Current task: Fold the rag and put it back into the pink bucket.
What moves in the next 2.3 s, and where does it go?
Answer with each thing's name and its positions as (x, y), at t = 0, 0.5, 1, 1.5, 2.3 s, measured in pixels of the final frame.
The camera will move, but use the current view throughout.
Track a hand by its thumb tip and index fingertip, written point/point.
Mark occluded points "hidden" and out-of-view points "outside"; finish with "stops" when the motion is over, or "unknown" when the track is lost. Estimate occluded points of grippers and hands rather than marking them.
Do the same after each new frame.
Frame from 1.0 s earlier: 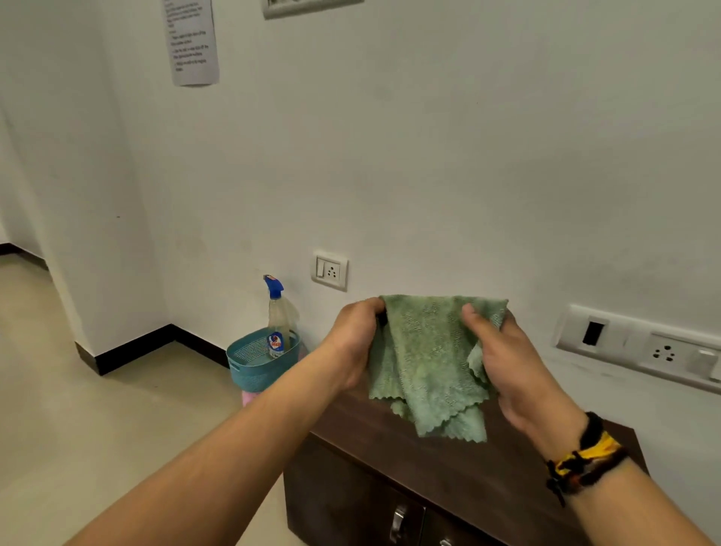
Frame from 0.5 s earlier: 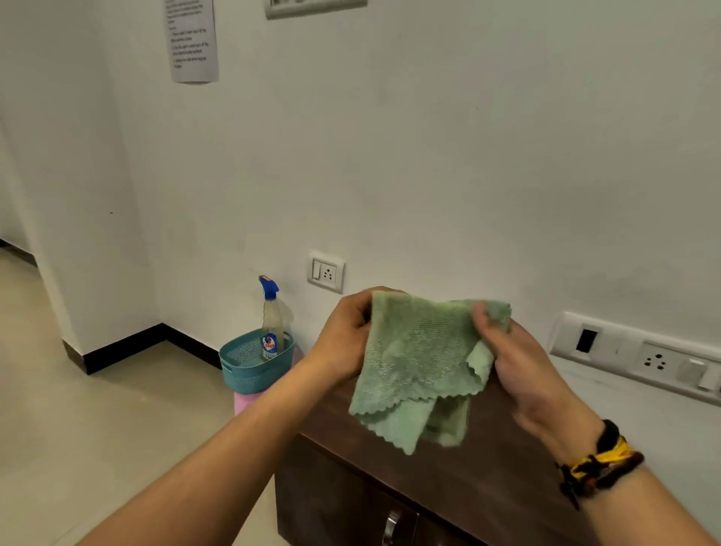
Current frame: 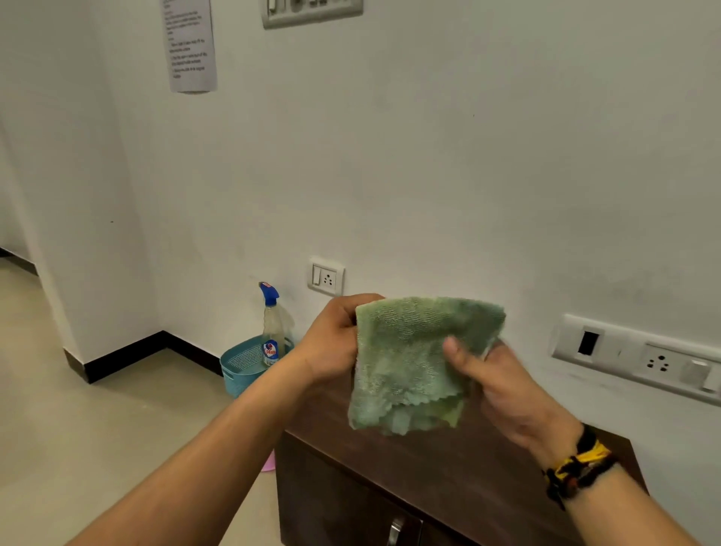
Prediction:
green cleaning rag: (419, 362) (407, 383) (394, 383) (346, 346) (256, 322)
left hand: (388, 328)/(396, 328) (331, 309)/(377, 341) (331, 371)/(354, 372) (328, 335)/(330, 319) (250, 309)/(250, 298)
right hand: (441, 350)/(427, 328) (426, 369)/(421, 349) (454, 354)/(417, 356) (357, 352)/(358, 326) (278, 335)/(282, 324)

